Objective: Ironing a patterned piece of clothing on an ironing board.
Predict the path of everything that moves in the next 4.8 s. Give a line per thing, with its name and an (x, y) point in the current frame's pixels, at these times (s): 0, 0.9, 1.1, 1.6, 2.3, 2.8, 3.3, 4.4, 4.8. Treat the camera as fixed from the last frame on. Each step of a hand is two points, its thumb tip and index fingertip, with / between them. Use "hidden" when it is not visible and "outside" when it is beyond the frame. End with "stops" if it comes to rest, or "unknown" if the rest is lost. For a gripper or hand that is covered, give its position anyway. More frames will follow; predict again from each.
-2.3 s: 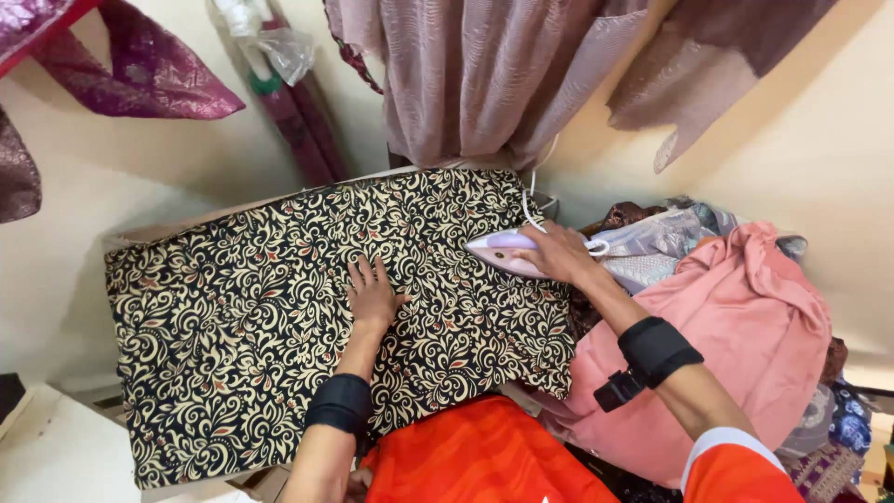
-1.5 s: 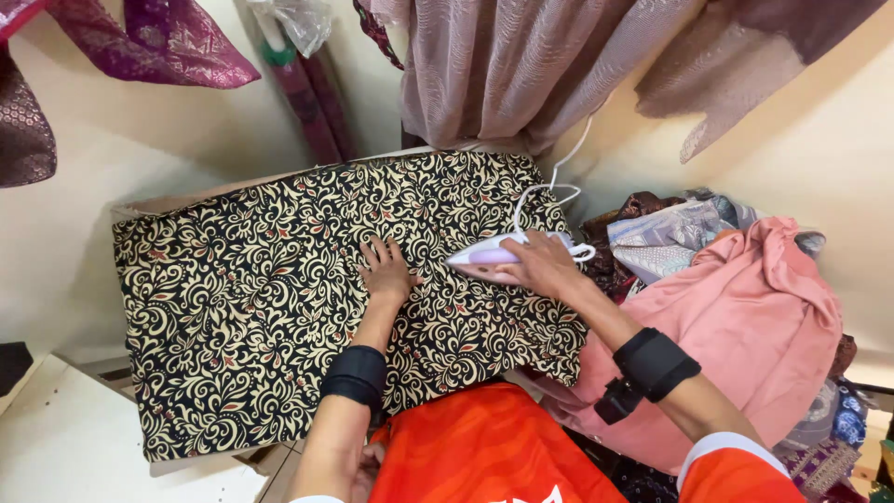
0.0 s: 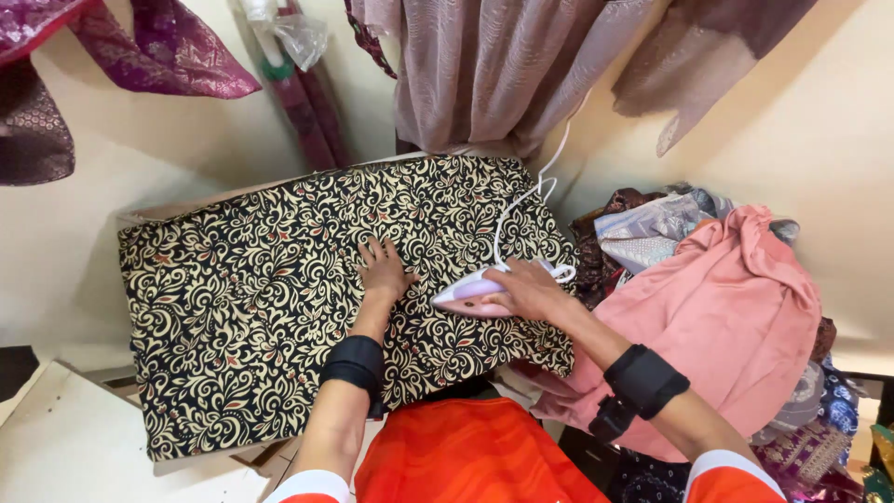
lilac and white electric iron: (482, 295) (497, 297) (500, 288) (515, 279) (513, 261) (488, 244) (469, 244) (500, 197) (467, 198)
left hand: (420, 277)/(383, 236) (414, 314)/(388, 257) (415, 312)/(389, 256) (414, 315)/(388, 259) (412, 318)/(387, 260) (406, 288)/(385, 237) stops
right hand: (489, 301)/(485, 276) (501, 305)/(500, 281) (503, 295)/(506, 272) (516, 284)/(517, 258) (514, 265)/(518, 242) (487, 247)/(486, 225) (466, 251)/(467, 227) (491, 200)/(503, 183) (449, 199)/(464, 180)

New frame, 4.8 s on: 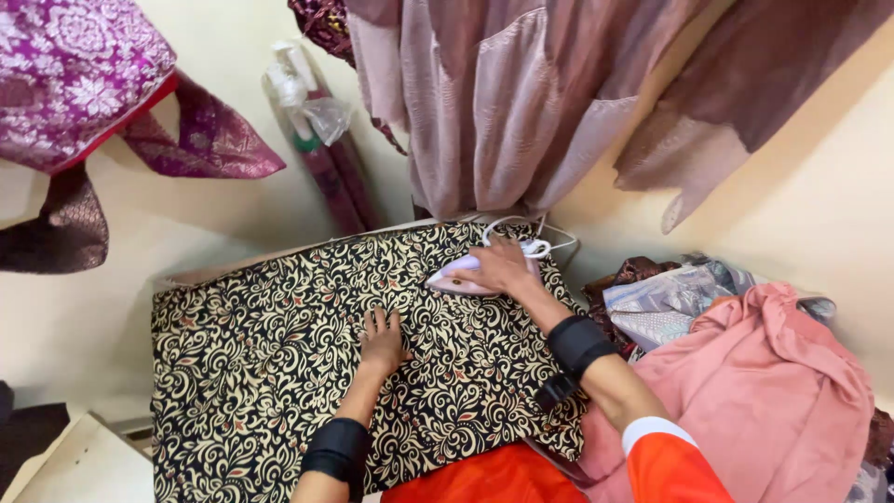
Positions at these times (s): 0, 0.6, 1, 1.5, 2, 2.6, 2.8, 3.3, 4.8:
lilac and white electric iron: (472, 275) (489, 251) (485, 241) (462, 245) (492, 242) (491, 242) (482, 245) (458, 244) (359, 269)
left hand: (411, 358)/(393, 310) (411, 359)/(393, 310) (411, 361)/(393, 312) (410, 363)/(393, 315) (410, 360)/(393, 312) (414, 358)/(397, 311) (415, 360)/(398, 312) (418, 360)/(398, 310) (308, 362)/(290, 322)
right hand: (453, 277)/(471, 255) (467, 250)/(492, 234) (465, 237)/(489, 220) (437, 238)/(466, 225) (474, 244)/(498, 230) (485, 239)/(490, 217) (475, 241)/(479, 219) (451, 240)/(459, 219) (352, 265)/(353, 242)

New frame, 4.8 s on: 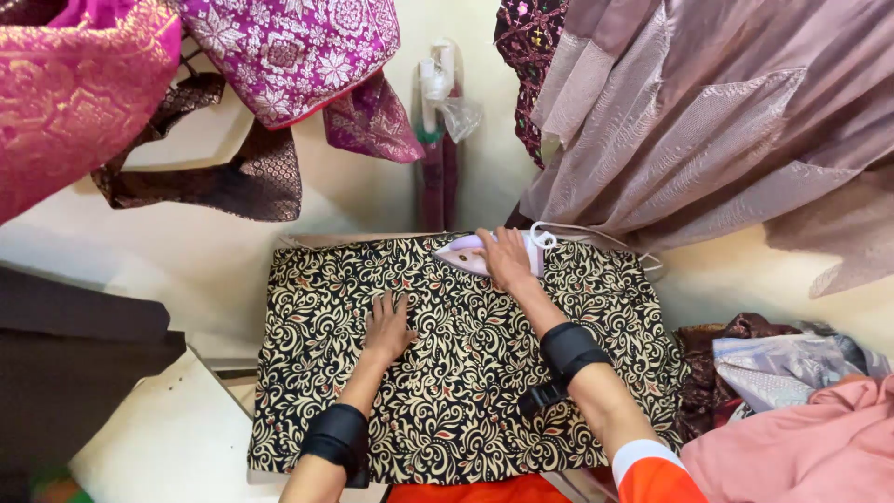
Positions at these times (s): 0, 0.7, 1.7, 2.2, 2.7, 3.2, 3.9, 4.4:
lilac and white electric iron: (482, 256) (474, 253) (417, 253) (429, 252) (360, 254) (393, 253) (344, 249) (461, 242)
left hand: (414, 335)/(403, 294) (361, 349)/(348, 307) (343, 361)/(325, 309) (328, 361)/(309, 314) (323, 368)/(301, 327) stops
right hand: (477, 251)/(481, 229) (468, 246)/(475, 225) (409, 246)/(414, 225) (422, 246)/(427, 223) (348, 251)/(348, 230) (383, 248)/(387, 226) (327, 246)/(332, 225) (456, 236)/(463, 215)

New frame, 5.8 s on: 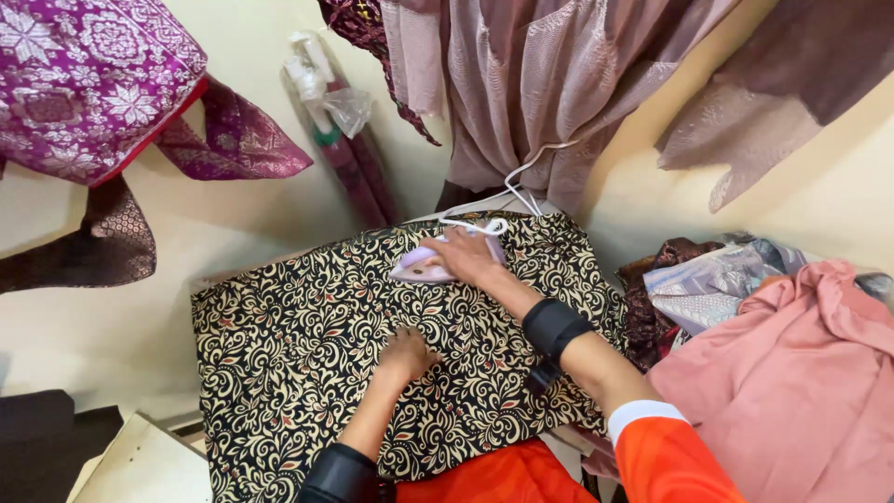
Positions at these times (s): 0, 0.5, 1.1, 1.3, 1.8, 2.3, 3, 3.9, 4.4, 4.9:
lilac and white electric iron: (443, 261) (488, 247) (493, 244) (493, 244) (475, 249) (514, 237) (494, 248) (536, 268) (519, 275) (495, 285)
left hand: (439, 358)/(407, 326) (432, 355)/(403, 312) stops
right hand: (427, 265)/(422, 244) (512, 230)/(509, 225) (550, 226)/(554, 216) (550, 214)/(555, 208) (470, 245)/(472, 221) (514, 231)/(517, 215) (494, 244)/(501, 227) (522, 260)/(538, 253) (509, 271)/(524, 256) (480, 284)/(497, 267)

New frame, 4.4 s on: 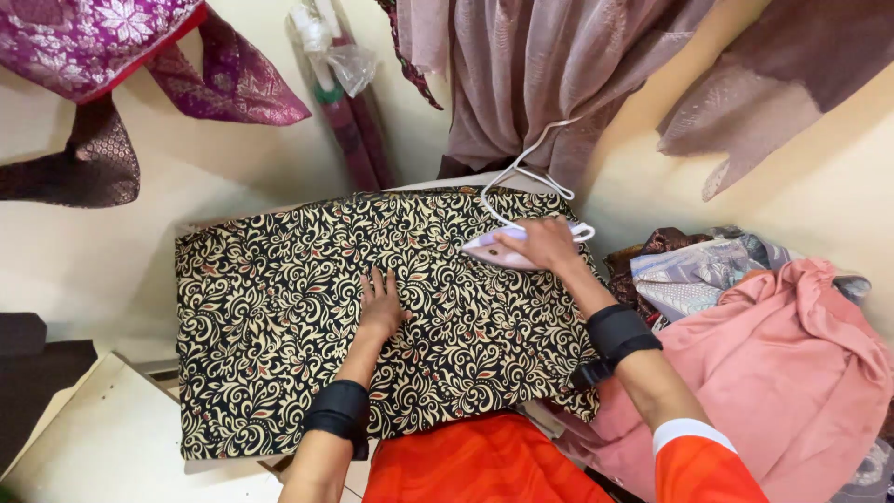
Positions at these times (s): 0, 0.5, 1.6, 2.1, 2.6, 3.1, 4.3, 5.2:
lilac and white electric iron: (508, 249) (482, 257) (525, 281) (515, 298) (473, 310) (502, 335) (530, 343) (519, 355)
left hand: (411, 315)/(388, 269) (409, 316)/(387, 270) (435, 349)/(410, 294) (424, 363)/(402, 307) (409, 380)/(387, 314) stops
right hand: (498, 242)/(515, 229) (467, 252)/(487, 238) (512, 273)/(530, 265) (502, 293)/(519, 281) (453, 310)/(482, 301) (487, 336)/(514, 327) (517, 347)/(539, 332) (502, 370)/(522, 347)

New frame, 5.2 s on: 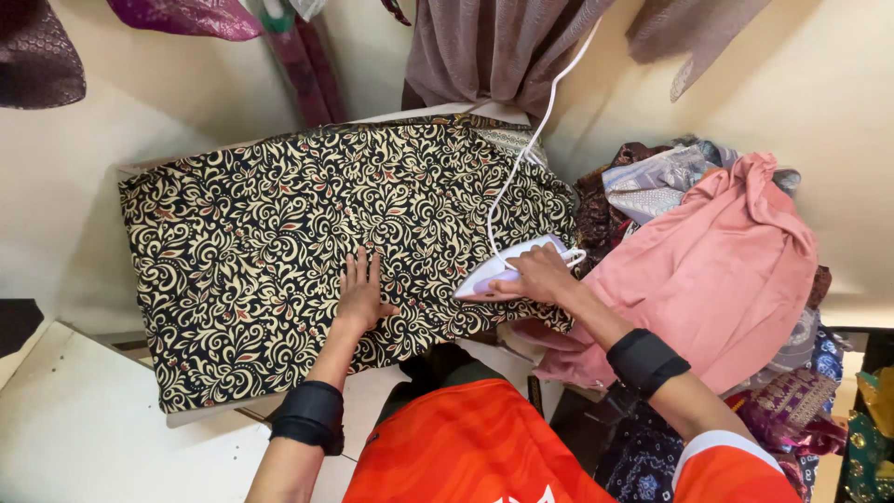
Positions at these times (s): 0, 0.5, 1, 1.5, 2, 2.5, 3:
lilac and white electric iron: (507, 275) (542, 184) (542, 111) (519, 101) (516, 114) (508, 107) (511, 106)
right hand: (494, 287)/(510, 266) (549, 181)/(554, 171) (551, 121)/(559, 109) (536, 111)/(533, 94) (543, 110)/(540, 88) (535, 96)/(541, 64) (535, 96)/(546, 74)

